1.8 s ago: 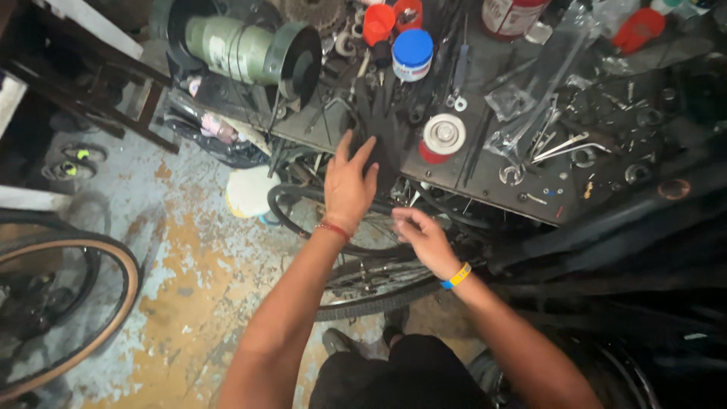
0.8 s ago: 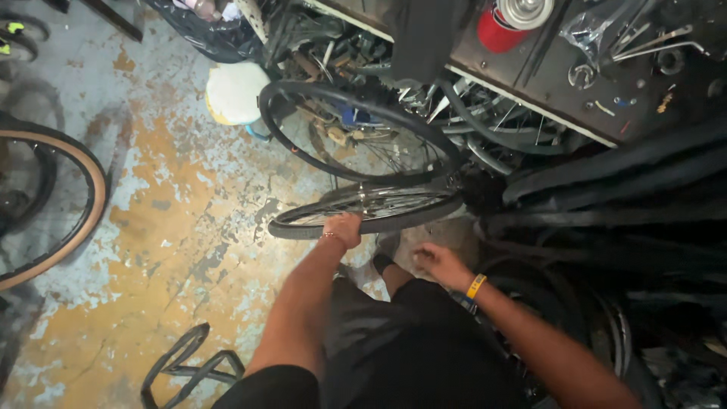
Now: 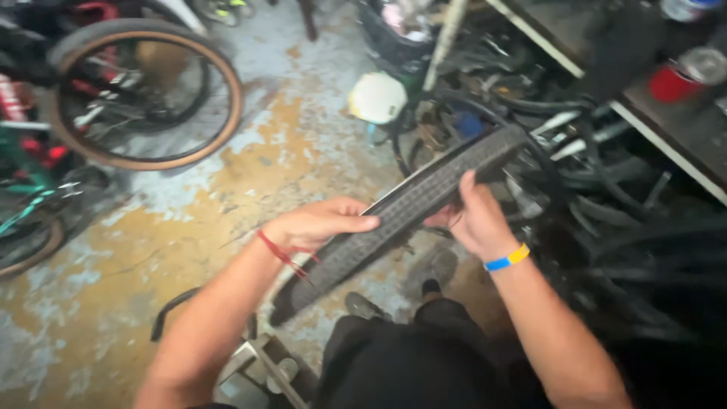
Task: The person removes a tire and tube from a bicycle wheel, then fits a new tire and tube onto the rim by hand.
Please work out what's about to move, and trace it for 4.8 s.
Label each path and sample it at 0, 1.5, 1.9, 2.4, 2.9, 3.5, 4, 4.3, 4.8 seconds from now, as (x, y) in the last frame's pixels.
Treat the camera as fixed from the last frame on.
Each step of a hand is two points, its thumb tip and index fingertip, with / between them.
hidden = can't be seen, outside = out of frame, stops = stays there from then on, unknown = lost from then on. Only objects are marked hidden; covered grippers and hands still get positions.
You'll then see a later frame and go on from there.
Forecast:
spoked bicycle wheel with black tire: (398, 218) (310, 197) (277, 187) (284, 186) (264, 215) (258, 220) (255, 210) (262, 223) (225, 216)
left hand: (383, 226)/(387, 236) (311, 151)/(321, 160) (309, 251)/(304, 225) (297, 155)/(300, 176) (250, 99)/(268, 119) (269, 169)/(266, 163) (269, 168)/(260, 157) (271, 172)/(265, 166) (203, 139)/(228, 127)
right hand: (469, 173)/(439, 185) (357, 165)/(333, 161) (328, 83)/(312, 78) (338, 120)/(306, 118) (307, 153)/(282, 145) (305, 143)/(277, 142) (306, 150)/(282, 143) (308, 161)/(289, 156) (291, 189)/(265, 174)

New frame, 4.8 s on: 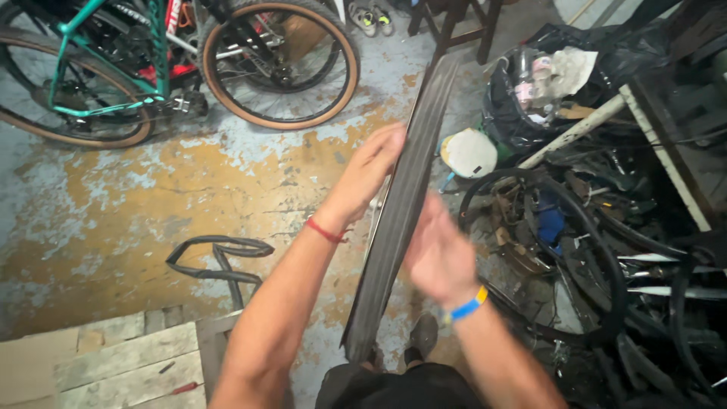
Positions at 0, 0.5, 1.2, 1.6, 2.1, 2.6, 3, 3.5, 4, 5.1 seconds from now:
spoked bicycle wheel with black tire: (400, 207) (425, 202) (432, 214) (448, 199) (440, 214) (434, 213) (425, 199) (450, 193) (444, 164) (405, 175)
left hand: (400, 133)/(410, 131) (415, 225)/(416, 239) (447, 146)/(448, 171) (401, 204)/(407, 184) (431, 209)/(432, 225) (432, 132)/(436, 121) (402, 228)/(409, 201) (490, 105)/(469, 132) (451, 58)/(465, 79) (283, 86)/(309, 107)
right hand: (440, 208)/(427, 184) (505, 109)/(484, 91) (449, 253)/(432, 238) (530, 108)/(500, 84) (496, 183)/(468, 158) (487, 179)/(474, 154) (511, 61)/(471, 46) (460, 235)/(439, 220) (429, 220)/(424, 211) (415, 188)/(426, 195)

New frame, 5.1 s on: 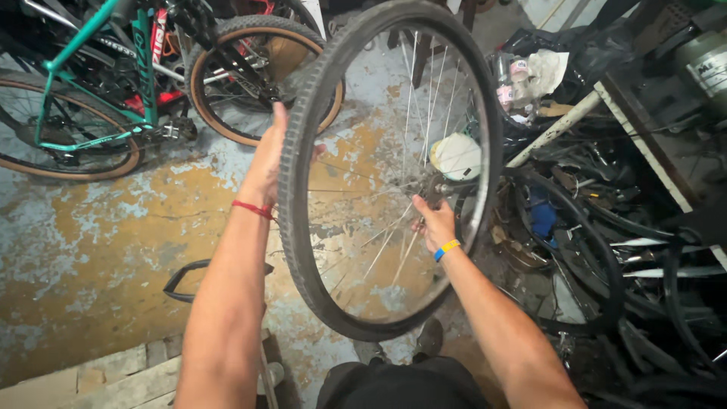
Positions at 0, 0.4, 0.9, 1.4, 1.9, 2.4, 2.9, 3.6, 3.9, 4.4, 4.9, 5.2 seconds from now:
spoked bicycle wheel with black tire: (403, 182) (430, 197) (449, 196) (445, 170) (445, 171) (437, 169) (427, 180) (380, 237) (408, 271) outside outside outside
left hand: (283, 106)/(308, 124) (386, 275)/(378, 244) (363, 282)/(337, 256) (343, 249)/(333, 249) (337, 236)/(325, 234) (333, 237)/(321, 234) (396, 285)/(386, 247) (507, 365)/(502, 329) (500, 381)/(487, 342) (496, 398)/(493, 380) outside outside
right hand: (412, 194)/(424, 200) (415, 200)/(434, 205) (429, 205)/(442, 207) (439, 190)/(447, 186) (439, 197)/(456, 188) (444, 206)/(456, 193) (429, 210)/(437, 203) (376, 226)/(378, 236) (407, 250)/(409, 261) (713, 388)/(715, 373) outside outside

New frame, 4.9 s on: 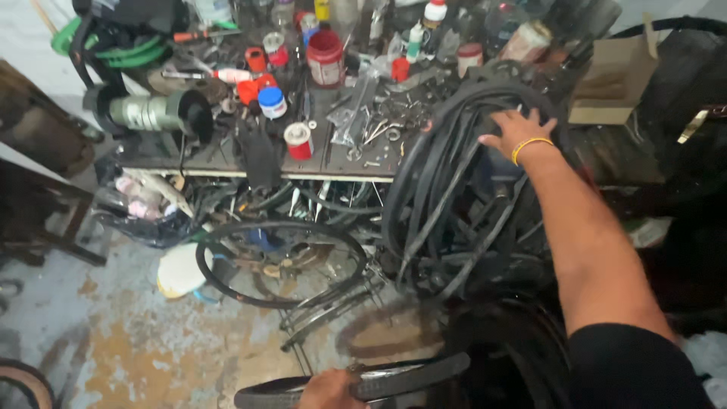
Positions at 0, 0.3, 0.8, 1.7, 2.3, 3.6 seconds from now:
spoked bicycle wheel with black tire: (354, 379) (330, 375) (322, 404) outside outside outside
flat gray-black inner tube: (460, 193) (469, 197) (400, 264) outside outside outside
left hand: (369, 408)/(363, 388) (358, 402)/(340, 386) outside outside outside outside
right hand: (478, 136)/(491, 117) (500, 121)/(525, 115) (402, 254)/(374, 239) outside outside outside

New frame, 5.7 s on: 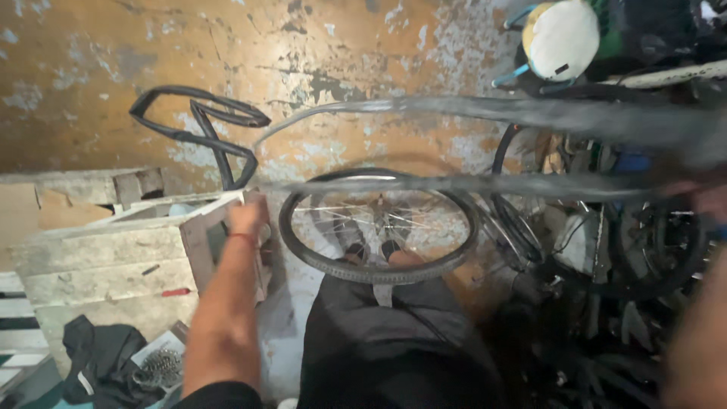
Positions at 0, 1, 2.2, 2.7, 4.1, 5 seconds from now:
spoked bicycle wheel with black tire: (379, 220) (374, 185) (366, 167) (362, 163) (378, 232) (387, 230)
flat gray-black inner tube: (454, 142) (405, 165) (383, 153) (377, 151) (397, 199) (385, 213)
left hand: (264, 193)/(258, 198) (387, 215)/(381, 207) (381, 179)/(375, 182) (380, 172)/(374, 176) (382, 277)/(388, 279) (327, 245)/(314, 251)

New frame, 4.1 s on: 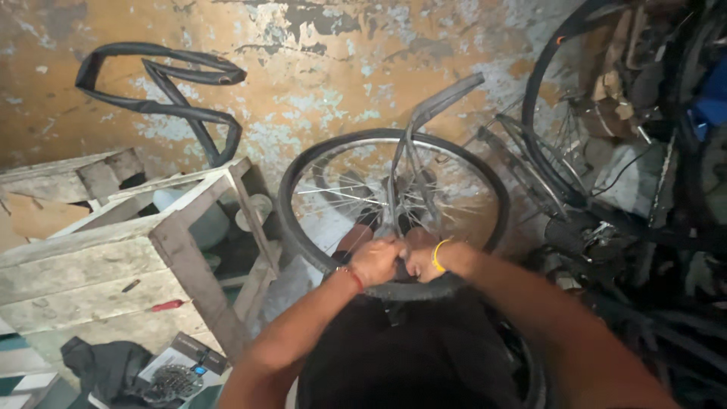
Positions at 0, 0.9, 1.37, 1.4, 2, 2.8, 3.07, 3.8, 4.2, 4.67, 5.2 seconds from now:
spoked bicycle wheel with black tire: (393, 204) (403, 198) (405, 196) (405, 196) (411, 198) (409, 195) (409, 197) (415, 193) (421, 192) (418, 190) (396, 186)
flat gray-black inner tube: (411, 159) (398, 176) (408, 177) (408, 177) (414, 198) (444, 190) (454, 196) (458, 189) (464, 190) (460, 175) (422, 153)
left hand: (404, 261)/(412, 261) (333, 229)/(320, 235) (327, 233)/(306, 238) (326, 235)/(304, 241) (388, 262)/(372, 250) (384, 287)/(372, 262) (373, 287)/(365, 253) (361, 229)/(351, 228) (349, 258)/(347, 235) (332, 263)/(334, 233) (361, 239)/(353, 236)
right hand: (418, 279)/(412, 272) (438, 237)/(441, 222) (496, 227)/(508, 230) (501, 233)/(514, 238) (453, 226)/(455, 221) (384, 294)/(386, 268) (388, 291)/(384, 270) (381, 287)/(393, 269) (391, 289)/(403, 272) (365, 274)/(372, 257) (455, 270)/(455, 253)

